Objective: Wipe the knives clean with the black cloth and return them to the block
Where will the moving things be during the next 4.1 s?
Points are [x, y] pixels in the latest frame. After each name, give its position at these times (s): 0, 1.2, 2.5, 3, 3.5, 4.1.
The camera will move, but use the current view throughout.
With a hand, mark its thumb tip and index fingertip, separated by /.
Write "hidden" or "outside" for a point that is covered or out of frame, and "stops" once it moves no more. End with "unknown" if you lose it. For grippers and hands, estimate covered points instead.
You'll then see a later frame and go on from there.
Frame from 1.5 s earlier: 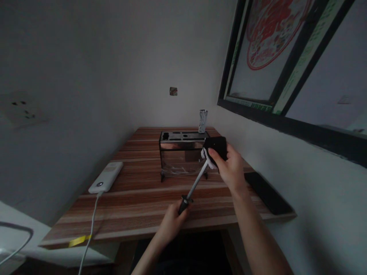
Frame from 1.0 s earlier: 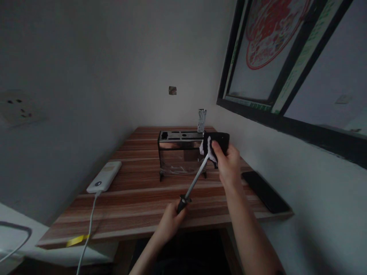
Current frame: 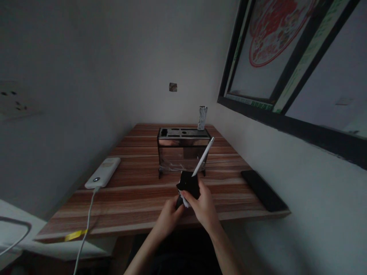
black cloth with white edge: [189, 186] [207, 163] [196, 175] [189, 185] [192, 183] [209, 159]
right hand: [183, 190]/[186, 178] [201, 164]/[204, 159] [191, 178]/[193, 173] [183, 190]/[187, 176] [187, 185]/[189, 177] [202, 161]/[204, 158]

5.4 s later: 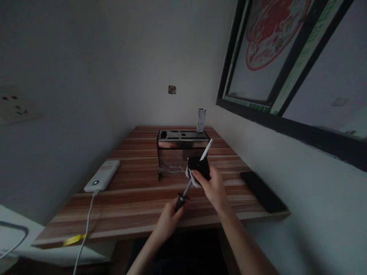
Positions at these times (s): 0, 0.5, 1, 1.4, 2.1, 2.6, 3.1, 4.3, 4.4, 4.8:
black cloth with white edge: [198, 169] [188, 186] [190, 187] [199, 172] [219, 148] [222, 149] [197, 172] [201, 175] [205, 169] [220, 153]
right hand: [193, 170]/[195, 166] [182, 192]/[185, 181] [185, 189]/[188, 181] [193, 174]/[195, 168] [215, 147]/[215, 146] [219, 146]/[217, 147] [192, 173]/[194, 171] [194, 177]/[196, 170] [199, 171]/[201, 166] [215, 153]/[216, 150]

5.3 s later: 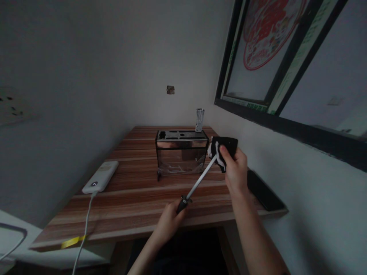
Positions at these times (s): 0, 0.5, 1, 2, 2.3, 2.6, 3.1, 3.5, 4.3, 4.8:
black-handled sharpening steel: [198, 182] [195, 180] [197, 177] [198, 181] [199, 183] [203, 184] [206, 185] [208, 185] [207, 184] [187, 176]
black cloth with white edge: [224, 150] [202, 170] [191, 187] [198, 183] [208, 171] [224, 161] [235, 157] [241, 155] [253, 157] [210, 189]
left hand: [187, 206]/[191, 206] [187, 204]/[189, 209] [185, 206]/[188, 210] [187, 206]/[190, 209] [188, 206]/[191, 210] [189, 208]/[192, 211] [190, 209]/[191, 214] [191, 209]/[192, 215] [191, 209]/[192, 213] [184, 205]/[185, 199]
right hand: [220, 147]/[219, 147] [198, 169]/[199, 168] [186, 190]/[189, 178] [192, 185]/[194, 175] [203, 172]/[204, 167] [218, 162]/[220, 159] [229, 156]/[231, 155] [235, 153]/[237, 154] [254, 153]/[252, 149] [213, 185]/[211, 181]

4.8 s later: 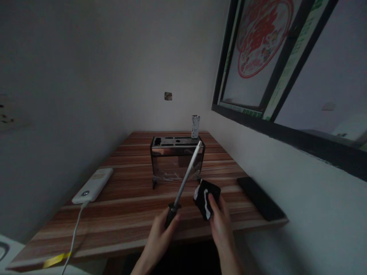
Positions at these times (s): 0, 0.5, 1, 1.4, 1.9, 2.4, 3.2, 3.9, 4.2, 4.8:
black-handled sharpening steel: [183, 184] [195, 192] [194, 195] [197, 194] [194, 194] stops
black cloth with white edge: [207, 197] [190, 202] [187, 205] [189, 205] [187, 204] [184, 203] [185, 204] [186, 203] [187, 201] [209, 178]
left hand: [179, 215]/[181, 208] [180, 225]/[181, 228] [179, 225]/[180, 227] [178, 221]/[182, 224] [179, 220]/[184, 216] [181, 220]/[180, 225] [179, 221]/[181, 218] [178, 221]/[178, 225] [178, 220]/[176, 228] [179, 219]/[175, 228]
right hand: [210, 193]/[208, 188] [193, 205]/[193, 196] [183, 212]/[185, 202] [183, 208]/[186, 199] [179, 208]/[184, 196] [177, 208]/[181, 196] [177, 206]/[181, 196] [178, 205]/[182, 195] [180, 202]/[183, 192] [203, 176]/[204, 176]

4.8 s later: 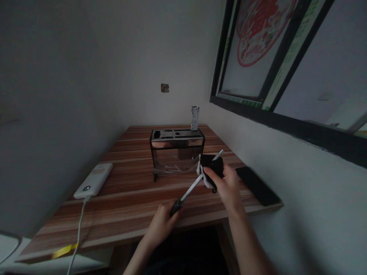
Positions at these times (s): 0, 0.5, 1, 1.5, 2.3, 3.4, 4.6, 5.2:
black cloth with white edge: [210, 169] [222, 157] [214, 164] [190, 187] [189, 194] [227, 160] [190, 190] [189, 195]
right hand: [204, 167]/[205, 167] [218, 152]/[217, 153] [209, 160]/[208, 161] [185, 187]/[186, 186] [181, 195]/[185, 185] [222, 156]/[223, 154] [183, 190]/[186, 184] [183, 193]/[185, 187]

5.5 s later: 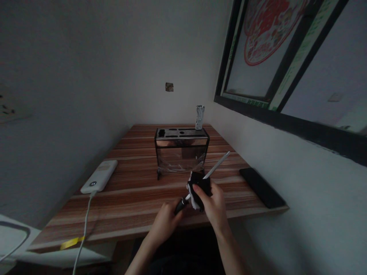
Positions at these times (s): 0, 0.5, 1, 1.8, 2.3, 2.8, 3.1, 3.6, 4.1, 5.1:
black cloth with white edge: [200, 187] [218, 168] [231, 162] [199, 185] [191, 193] [199, 190] [215, 178] [234, 165] [224, 171] [192, 194]
right hand: [194, 184]/[194, 182] [215, 164]/[212, 165] [231, 155]/[227, 157] [194, 183]/[194, 182] [185, 195]/[189, 187] [193, 189]/[196, 182] [209, 175]/[210, 174] [231, 160]/[230, 161] [222, 166]/[220, 167] [185, 195]/[188, 189]

